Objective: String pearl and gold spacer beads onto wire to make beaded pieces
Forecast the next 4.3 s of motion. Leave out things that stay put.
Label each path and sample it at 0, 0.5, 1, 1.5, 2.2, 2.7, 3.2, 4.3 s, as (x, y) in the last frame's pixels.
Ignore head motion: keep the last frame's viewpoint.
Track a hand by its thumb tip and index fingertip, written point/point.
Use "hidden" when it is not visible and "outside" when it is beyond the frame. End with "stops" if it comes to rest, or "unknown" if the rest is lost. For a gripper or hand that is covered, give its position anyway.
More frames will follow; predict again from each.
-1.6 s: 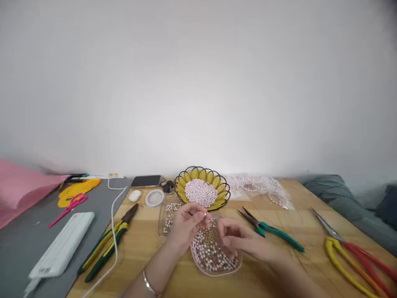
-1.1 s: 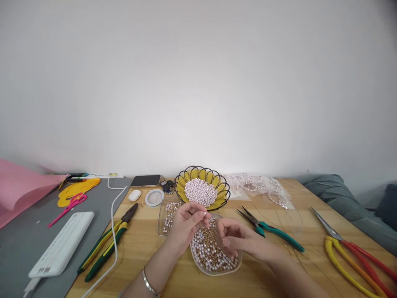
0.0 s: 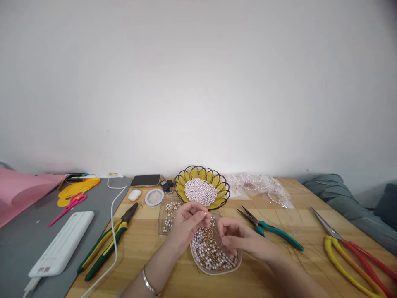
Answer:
thin wire with strung beads: (218, 230) (216, 224) (225, 212) (223, 211) (223, 223) (221, 238) (220, 239) (227, 222)
white pearl bead: (206, 213) (210, 218) (225, 210) (223, 210) (223, 222) (221, 238) (220, 239) hidden
left hand: (208, 212)/(205, 213) (210, 216)/(207, 207) (218, 228)/(219, 221) (214, 241)/(216, 241) (209, 212)/(210, 213) (206, 210)/(209, 213) (208, 216)/(210, 217) (221, 228)/(217, 229)
right hand: (220, 242)/(226, 241) (216, 232)/(222, 235) (224, 213)/(226, 219) (223, 212)/(225, 218) (222, 226)/(227, 230) (221, 244)/(226, 241) (220, 247)/(225, 243) (228, 224)/(228, 227)

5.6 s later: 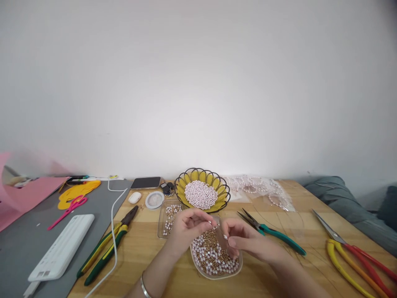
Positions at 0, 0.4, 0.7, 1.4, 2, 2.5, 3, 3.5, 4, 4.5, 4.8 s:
thin wire with strung beads: (226, 237) (225, 242) (226, 244) (225, 245) (225, 240) stops
left hand: (214, 224)/(212, 221) (209, 220)/(207, 218) stops
right hand: (227, 243)/(230, 242) (226, 249)/(229, 245) (227, 252)/(229, 247) (227, 254)/(229, 248) (227, 246)/(228, 243) stops

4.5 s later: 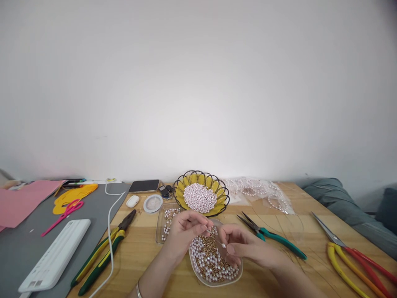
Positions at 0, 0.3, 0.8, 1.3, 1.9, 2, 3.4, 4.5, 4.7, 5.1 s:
thin wire with strung beads: (224, 245) (224, 245) (224, 246) (224, 246) (222, 243) (220, 241) (222, 213) (224, 239) (223, 247) (224, 250)
left hand: (208, 225)/(205, 225) (208, 226)/(205, 225) (208, 225)/(205, 224) (209, 226)/(204, 225) (213, 231)/(214, 232) (211, 228)/(210, 228) (212, 244)/(217, 243) (208, 225)/(203, 219) (207, 224)/(201, 218) (210, 227)/(204, 220)
right hand: (224, 251)/(228, 248) (224, 251)/(227, 248) (225, 252)/(227, 249) (225, 254)/(228, 251) (221, 246)/(225, 245) (220, 245)/(224, 245) (222, 217)/(223, 222) (226, 250)/(228, 246) (227, 259)/(227, 250) (226, 263)/(228, 253)

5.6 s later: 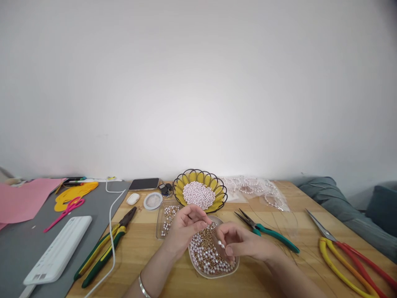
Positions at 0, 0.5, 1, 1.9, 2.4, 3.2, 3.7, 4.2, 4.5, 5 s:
thin wire with strung beads: (221, 244) (222, 245) (222, 243) (229, 216) (226, 217) (226, 216) (225, 217) (224, 218) (225, 219) (225, 242)
left hand: (209, 223)/(204, 217) (209, 222)/(204, 217) (209, 224)/(204, 218) (217, 227)/(218, 233) (221, 252)/(231, 255) (218, 246)/(224, 243) (218, 245)/(222, 242) (220, 250)/(219, 245) (224, 246)/(217, 237) (207, 222)/(203, 213)
right hand: (224, 255)/(225, 248) (225, 257)/(226, 249) (225, 254)/(226, 247) (229, 221)/(229, 225) (227, 222)/(227, 224) (227, 222)/(226, 225) (226, 224)/(226, 227) (226, 225)/(226, 227) (226, 226)/(226, 228) (228, 251)/(228, 246)

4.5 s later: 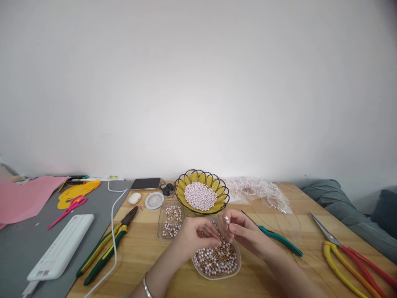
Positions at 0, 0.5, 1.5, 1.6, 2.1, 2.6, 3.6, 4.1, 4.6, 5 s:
thin wire with strung beads: (227, 220) (227, 244) (223, 240) (223, 239) (221, 238) (222, 238) (223, 234) (222, 229) stops
left hand: (226, 247)/(218, 238) (209, 222)/(205, 213) (209, 217)/(207, 210) (209, 219)/(207, 210) (210, 222)/(209, 213) (210, 221)/(208, 212) (210, 223)/(211, 216) (208, 221)/(205, 202) (208, 219)/(203, 206) (208, 220)/(205, 211)
right hand: (228, 227)/(228, 229) (230, 252)/(230, 247) (225, 249)/(227, 245) (225, 248)/(228, 245) (224, 247)/(227, 244) (225, 247)/(227, 243) (225, 239)/(229, 239) (223, 233)/(228, 235) (223, 234)/(229, 237) (222, 236)/(228, 238)

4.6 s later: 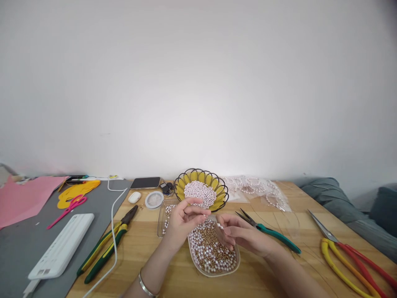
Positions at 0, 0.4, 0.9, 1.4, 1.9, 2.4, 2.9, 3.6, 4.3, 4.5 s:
thin wire with strung beads: (220, 226) (220, 228) (219, 229) (214, 223) (212, 225) (219, 217) (220, 217) (221, 239) stops
left hand: (207, 217)/(202, 204) (207, 218)/(204, 209) (208, 220)/(204, 206) (211, 217)/(212, 218) (207, 211)/(210, 217) (217, 252)/(220, 253) (217, 250)/(220, 250) (207, 217)/(206, 219) stops
right hand: (221, 231)/(228, 234) (221, 233)/(227, 235) (222, 233)/(225, 234) (217, 232)/(220, 233) (214, 233)/(219, 235) (220, 224)/(223, 226) (221, 224)/(223, 227) (224, 248)/(225, 243) stops

